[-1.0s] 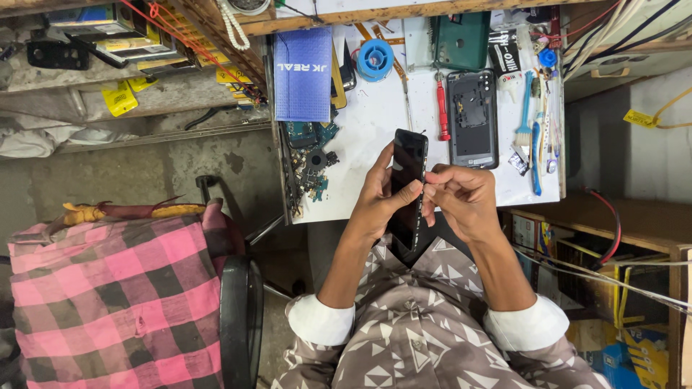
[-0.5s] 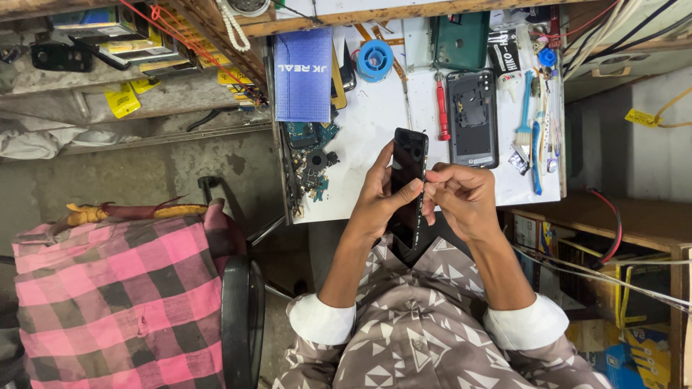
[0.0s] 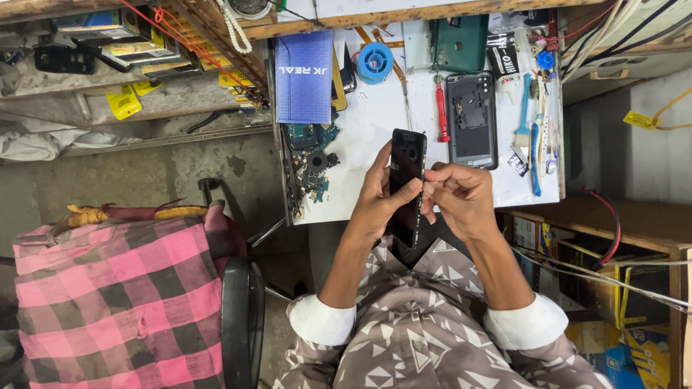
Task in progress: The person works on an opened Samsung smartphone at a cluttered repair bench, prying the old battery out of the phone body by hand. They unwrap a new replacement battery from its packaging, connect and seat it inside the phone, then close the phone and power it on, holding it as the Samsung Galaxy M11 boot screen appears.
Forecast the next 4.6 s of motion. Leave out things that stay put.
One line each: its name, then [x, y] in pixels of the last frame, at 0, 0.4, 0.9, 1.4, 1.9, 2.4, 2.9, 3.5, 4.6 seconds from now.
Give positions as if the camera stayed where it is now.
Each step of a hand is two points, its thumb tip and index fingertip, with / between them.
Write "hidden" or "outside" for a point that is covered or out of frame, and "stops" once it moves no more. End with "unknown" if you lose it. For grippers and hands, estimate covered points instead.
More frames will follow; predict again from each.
black Samsung smartphone: [407, 187] [406, 188] [407, 189] [409, 191] [409, 187] [409, 177] [400, 164] stops
left hand: [421, 183]/[407, 140] [421, 183]/[406, 139] [424, 185]/[408, 141] [425, 186]/[408, 141] [428, 184]/[405, 140] [404, 165]/[396, 131] [380, 149]/[384, 132] [380, 154]/[392, 141] [378, 157]/[393, 146]
right hand: [428, 186]/[426, 180] [428, 185]/[425, 180] [431, 187]/[427, 180] [433, 189]/[430, 182] [439, 187]/[436, 177] [439, 173]/[439, 160] [410, 179]/[407, 163] [408, 178]/[410, 170] [405, 179]/[402, 168]

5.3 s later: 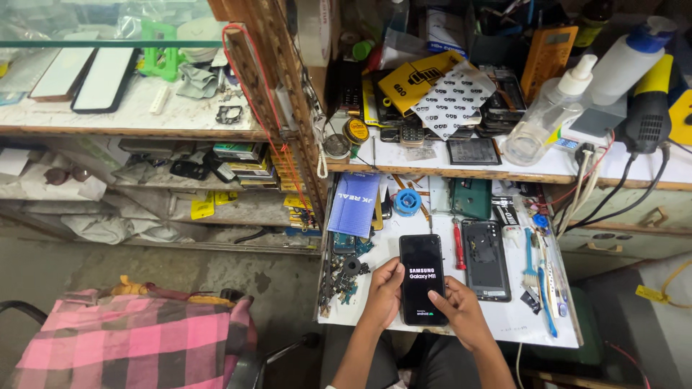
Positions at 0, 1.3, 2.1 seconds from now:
right hand: [430, 294]/[426, 285] [435, 287]/[428, 283] [449, 282]/[435, 283]

